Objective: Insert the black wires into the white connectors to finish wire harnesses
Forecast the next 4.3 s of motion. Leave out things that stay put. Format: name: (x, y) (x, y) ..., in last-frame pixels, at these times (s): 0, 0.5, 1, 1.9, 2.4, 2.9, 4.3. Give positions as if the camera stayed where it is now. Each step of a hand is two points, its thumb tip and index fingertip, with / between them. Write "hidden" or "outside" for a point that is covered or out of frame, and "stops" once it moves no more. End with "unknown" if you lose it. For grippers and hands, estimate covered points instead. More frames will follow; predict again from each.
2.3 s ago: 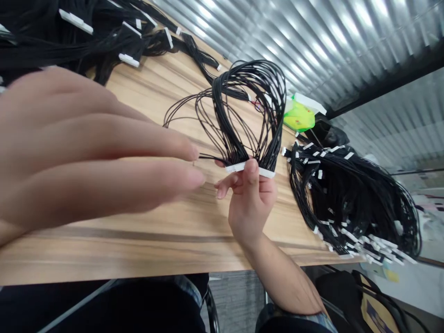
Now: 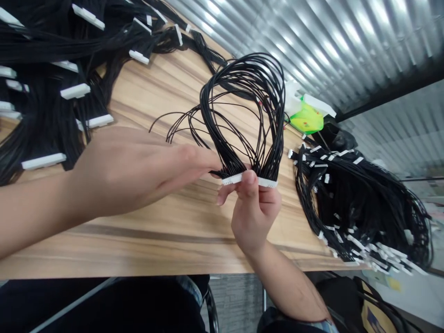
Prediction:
black wire harness with white connectors: (243, 122) (234, 129) (221, 132) (237, 126) (227, 133) (219, 137) (221, 136)
left hand: (195, 171)/(208, 163) (177, 170)/(211, 172) (200, 157)/(198, 166) (193, 178)/(170, 186) (165, 172)/(211, 167) (195, 146)/(195, 166) (195, 150)/(189, 166)
right hand: (249, 171)/(238, 175) (243, 172)/(232, 177) (224, 169)/(216, 187) (248, 159)/(235, 174) (240, 169)/(229, 185) (225, 170)/(215, 185) (224, 170)/(216, 182)

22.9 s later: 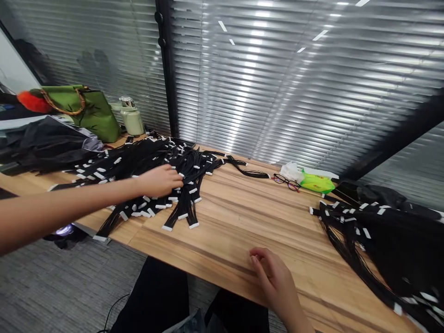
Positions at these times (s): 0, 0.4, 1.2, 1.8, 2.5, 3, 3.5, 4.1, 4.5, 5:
black wire harness with white connectors: hidden hidden (269, 194) (241, 198) (239, 194) (249, 190) (249, 189) (252, 187) (247, 189) (239, 198)
left hand: (178, 180)/(179, 171) (174, 179)/(170, 172) (240, 168)/(241, 163) (248, 207)/(247, 218) (242, 213)/(256, 207) unknown
right hand: (254, 257)/(250, 255) (265, 269)/(260, 271) (253, 227)/(241, 230) (245, 207)/(235, 215) (241, 212)/(237, 218) (250, 211)/(248, 217) (249, 213)/(248, 217) (253, 210)/(251, 214) (249, 210)/(249, 215) (243, 216)/(244, 220)

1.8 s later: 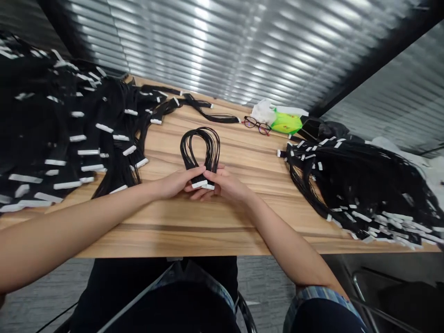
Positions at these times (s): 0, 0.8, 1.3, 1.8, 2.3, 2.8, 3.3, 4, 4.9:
black wire harness with white connectors: (201, 155) (196, 150) (209, 143) (210, 141) (214, 138) (207, 142) (199, 155) (190, 171) (194, 167)
left hand: (210, 165)/(211, 177) (202, 175)/(220, 164) unknown
right hand: (204, 168)/(194, 179) (199, 176)/(196, 183) (212, 172)/(210, 179) (211, 174)/(210, 179) (216, 168)/(214, 173) (212, 170)/(213, 175) (204, 178)/(206, 182) (205, 186)/(211, 192) (199, 187)/(202, 195)

